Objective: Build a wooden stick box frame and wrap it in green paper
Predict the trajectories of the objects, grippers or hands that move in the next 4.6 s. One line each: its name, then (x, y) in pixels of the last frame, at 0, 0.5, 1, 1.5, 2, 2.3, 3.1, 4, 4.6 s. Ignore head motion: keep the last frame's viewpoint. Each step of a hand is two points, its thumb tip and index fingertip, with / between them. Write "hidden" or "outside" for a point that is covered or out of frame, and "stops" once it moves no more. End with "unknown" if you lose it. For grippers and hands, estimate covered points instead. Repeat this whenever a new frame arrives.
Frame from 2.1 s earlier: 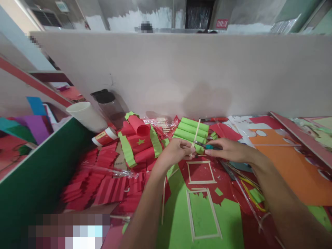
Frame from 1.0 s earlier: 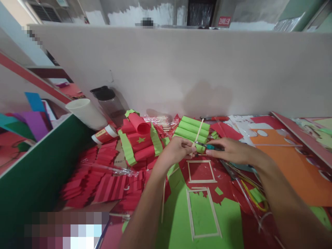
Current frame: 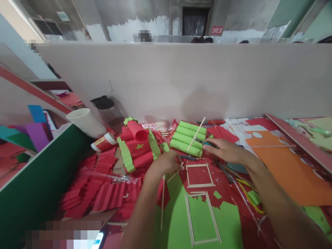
teal-handled cutting pliers: (206, 143) (197, 151) (192, 151) (192, 152) (210, 134) (207, 136) (215, 132) (206, 136) (205, 136)
long wooden stick: (197, 134) (190, 136) (185, 134) (185, 135) (188, 134) (199, 141) (207, 136) (198, 141) (197, 142)
short wooden stick: (173, 176) (173, 176) (173, 176) (173, 176) (173, 176) (173, 176) hidden (196, 150) (195, 150)
left hand: (184, 169)/(181, 167) (188, 153)/(195, 141) (181, 153)/(190, 141) (181, 152)/(190, 142) (185, 153)/(191, 144) (198, 158)/(203, 153) unknown
right hand: (205, 147)/(202, 143) (196, 156)/(192, 150) (187, 157)/(188, 148) (186, 156)/(189, 152) (201, 139)/(200, 137) (198, 142)/(200, 142) (206, 139)/(206, 137) (197, 145)/(198, 144) (196, 144)/(197, 142)

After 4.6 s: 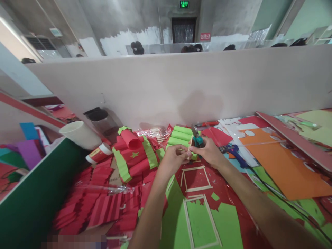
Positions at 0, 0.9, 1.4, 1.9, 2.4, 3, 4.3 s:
teal-handled cutting pliers: (198, 139) (198, 139) (198, 139) (197, 139) (200, 151) (200, 153) (198, 153)
short wooden stick: (188, 154) (187, 156) (188, 158) (187, 158) (184, 156) (185, 160) (182, 159)
right hand: (190, 148)/(190, 145) (189, 148)/(191, 146) (190, 148)/(191, 145) (191, 144)/(190, 145) (201, 157)/(196, 150) (200, 160)/(194, 152) (195, 160)/(196, 161)

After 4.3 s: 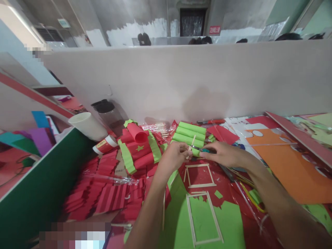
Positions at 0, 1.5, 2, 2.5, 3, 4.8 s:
teal-handled cutting pliers: (204, 150) (194, 151) (191, 152) (191, 152) (195, 150) (222, 146)
long wooden stick: (192, 145) hidden hidden hidden (186, 136) hidden
short wooden stick: (188, 155) (174, 180) (174, 180) (174, 180) (174, 180) hidden
left hand: (194, 153)/(193, 156) (184, 152)/(193, 140) (181, 152)/(190, 141) (183, 152)/(191, 141) (184, 150)/(194, 140) (184, 174)/(183, 172)
right hand: (201, 157)/(202, 158) (191, 156)/(190, 151) (185, 157)/(191, 156) (185, 155)/(194, 158) (188, 154)/(194, 153) (230, 153)/(220, 146)

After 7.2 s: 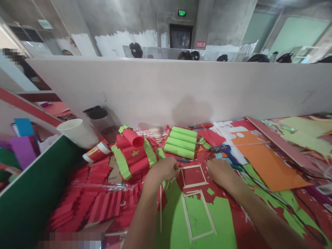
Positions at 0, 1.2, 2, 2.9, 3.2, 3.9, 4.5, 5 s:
bunch of short wooden stick pieces: hidden (185, 154) (186, 152) (187, 153) (187, 153) (189, 152) (190, 150) (193, 148)
left hand: (175, 175)/(176, 177) (187, 153)/(187, 146) (190, 149)/(188, 145) (189, 147)/(187, 143) (190, 148)/(189, 147) (188, 147)/(189, 145) (188, 147)/(191, 142) (181, 174)/(185, 174)
right hand: (211, 169)/(210, 170) (187, 154)/(187, 152) (188, 152)/(186, 151) (187, 153)/(185, 153) (187, 154)/(185, 151) (188, 152)/(187, 152) (189, 150)/(188, 152) (192, 152)/(191, 150)

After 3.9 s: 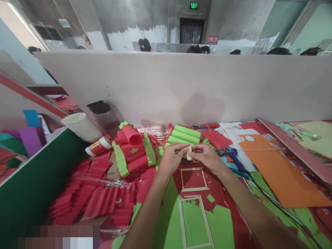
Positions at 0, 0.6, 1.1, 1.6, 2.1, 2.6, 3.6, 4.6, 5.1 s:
bunch of short wooden stick pieces: (189, 154) (191, 152) (194, 150) (196, 158) (192, 150) (191, 151) (190, 153) (187, 153) (187, 154)
left hand: (189, 149)/(191, 146) (188, 149)/(192, 143) (180, 177)/(184, 178) (185, 179)/(186, 181) (194, 156)/(193, 146) (194, 158)/(194, 143) (194, 165)/(192, 145) (191, 163)/(188, 146) (191, 163)/(190, 147)
right hand: (188, 155)/(188, 153) (190, 152)/(188, 154) (193, 154)/(193, 152) (196, 162)/(195, 162) (191, 153)/(188, 151) (191, 154)/(188, 154) (190, 154)/(188, 155) (192, 154)/(189, 149) (194, 153)/(192, 148)

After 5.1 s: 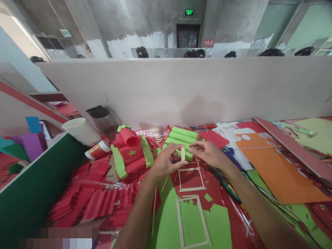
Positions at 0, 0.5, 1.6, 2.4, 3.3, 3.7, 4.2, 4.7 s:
bunch of short wooden stick pieces: (183, 154) (187, 156) (188, 156) (189, 155) (191, 149) (190, 148) (188, 152) (187, 154)
left hand: (187, 163)/(186, 147) (191, 167)/(189, 145) (192, 167)/(188, 148) (192, 164)/(188, 146) (189, 155)/(191, 150) (191, 153)/(189, 147) (191, 155)/(189, 154) (192, 157)/(191, 159)
right hand: (189, 153)/(188, 149) (186, 156)/(186, 156) (188, 157)/(185, 154) (188, 155)/(187, 154) (191, 148)/(190, 148) stops

